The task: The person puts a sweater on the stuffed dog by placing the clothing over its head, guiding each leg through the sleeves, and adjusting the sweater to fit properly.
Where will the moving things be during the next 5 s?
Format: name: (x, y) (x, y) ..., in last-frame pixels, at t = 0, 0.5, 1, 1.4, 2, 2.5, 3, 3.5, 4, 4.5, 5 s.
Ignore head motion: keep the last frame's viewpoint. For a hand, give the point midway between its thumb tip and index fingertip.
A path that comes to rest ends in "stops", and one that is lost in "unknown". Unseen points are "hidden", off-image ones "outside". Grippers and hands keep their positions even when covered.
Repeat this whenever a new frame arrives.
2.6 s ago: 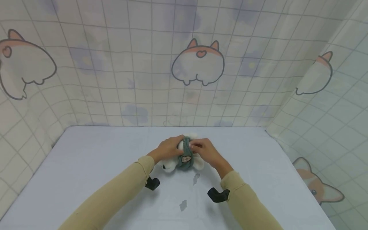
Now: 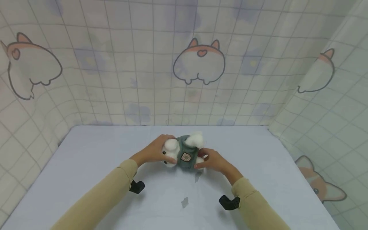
white stuffed dog: (183, 152) (183, 149) (182, 138) (185, 141) (193, 146) (193, 147) (193, 147) (197, 138) (201, 139) (200, 140) (192, 152)
small green sweater with patch: (187, 153) (188, 149) (188, 141) (185, 150) (188, 157) (191, 158) (191, 157) (194, 143) (196, 141) (194, 141) (185, 147)
left hand: (176, 148) (172, 144) (174, 128) (185, 129) (194, 129) (194, 129) (189, 130) (186, 139) (186, 145) (183, 140) (178, 135)
right hand: (194, 158) (198, 151) (196, 146) (192, 153) (202, 151) (196, 135) (192, 133) (209, 123) (216, 127) (214, 130) (203, 140)

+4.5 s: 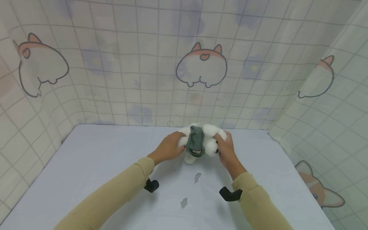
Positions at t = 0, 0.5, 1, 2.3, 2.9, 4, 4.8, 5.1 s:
white stuffed dog: (201, 141) (192, 153) (190, 157) (186, 158) (185, 159) (185, 160) (186, 163) (187, 162)
small green sweater with patch: (195, 142) (186, 148) (185, 150) (182, 150) (180, 151) (179, 152) stops
right hand: (215, 132) (203, 141) (198, 138) (191, 143) (187, 145) (188, 139) stops

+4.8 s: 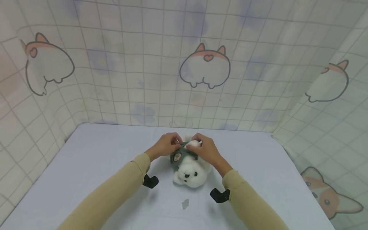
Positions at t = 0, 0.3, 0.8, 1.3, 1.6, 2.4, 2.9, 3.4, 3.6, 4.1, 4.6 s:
small green sweater with patch: (180, 155) (182, 153) (183, 148) (186, 147) (192, 145) (197, 146) (192, 145) (193, 147) (193, 147) (190, 144) (187, 144)
left hand: (181, 143) (183, 143) (180, 136) (183, 137) (187, 152) (198, 152) (185, 154) (183, 157) (184, 158) (180, 159) (182, 161)
right hand: (189, 143) (190, 141) (194, 142) (197, 141) (200, 141) (206, 144) (205, 147) (200, 157) (202, 157) (198, 153) (197, 151)

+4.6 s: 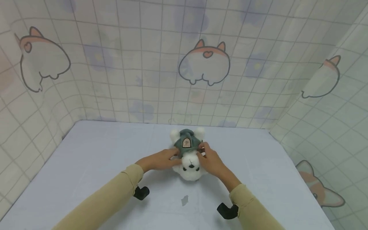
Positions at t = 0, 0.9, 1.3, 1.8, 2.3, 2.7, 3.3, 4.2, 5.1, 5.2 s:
white stuffed dog: (189, 153) (188, 144) (187, 148) (183, 145) (184, 141) (184, 136) (184, 139) (184, 141) (184, 137) (184, 136)
small green sweater with patch: (187, 142) (187, 133) (185, 151) (182, 148) (184, 143) (184, 138) (183, 144) (182, 148) (183, 144) (183, 144)
left hand: (181, 159) (182, 153) (182, 127) (168, 132) (175, 148) (176, 143) (174, 150) (171, 157) (176, 143) (177, 142)
right hand: (196, 149) (196, 149) (199, 128) (193, 146) (191, 148) (191, 144) (192, 154) (191, 158) (188, 143) (187, 142)

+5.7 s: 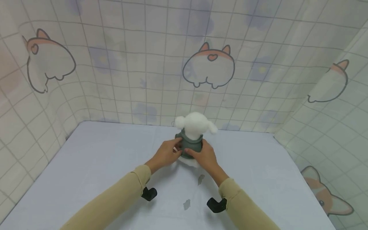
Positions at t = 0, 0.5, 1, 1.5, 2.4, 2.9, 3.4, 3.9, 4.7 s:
white stuffed dog: (192, 137) (202, 137) (203, 139) (202, 143) (197, 131) (198, 131) (190, 133) (185, 131) (184, 134)
small green sweater with patch: (190, 145) (201, 145) (201, 145) (201, 147) (195, 139) (195, 141) (189, 145) (185, 142) (183, 144)
left hand: (182, 144) (190, 144) (183, 133) (188, 144) (185, 138) (185, 134) (181, 138) (178, 136) (176, 138)
right hand: (191, 143) (203, 141) (203, 142) (203, 147) (199, 138) (198, 139) (193, 141) stops

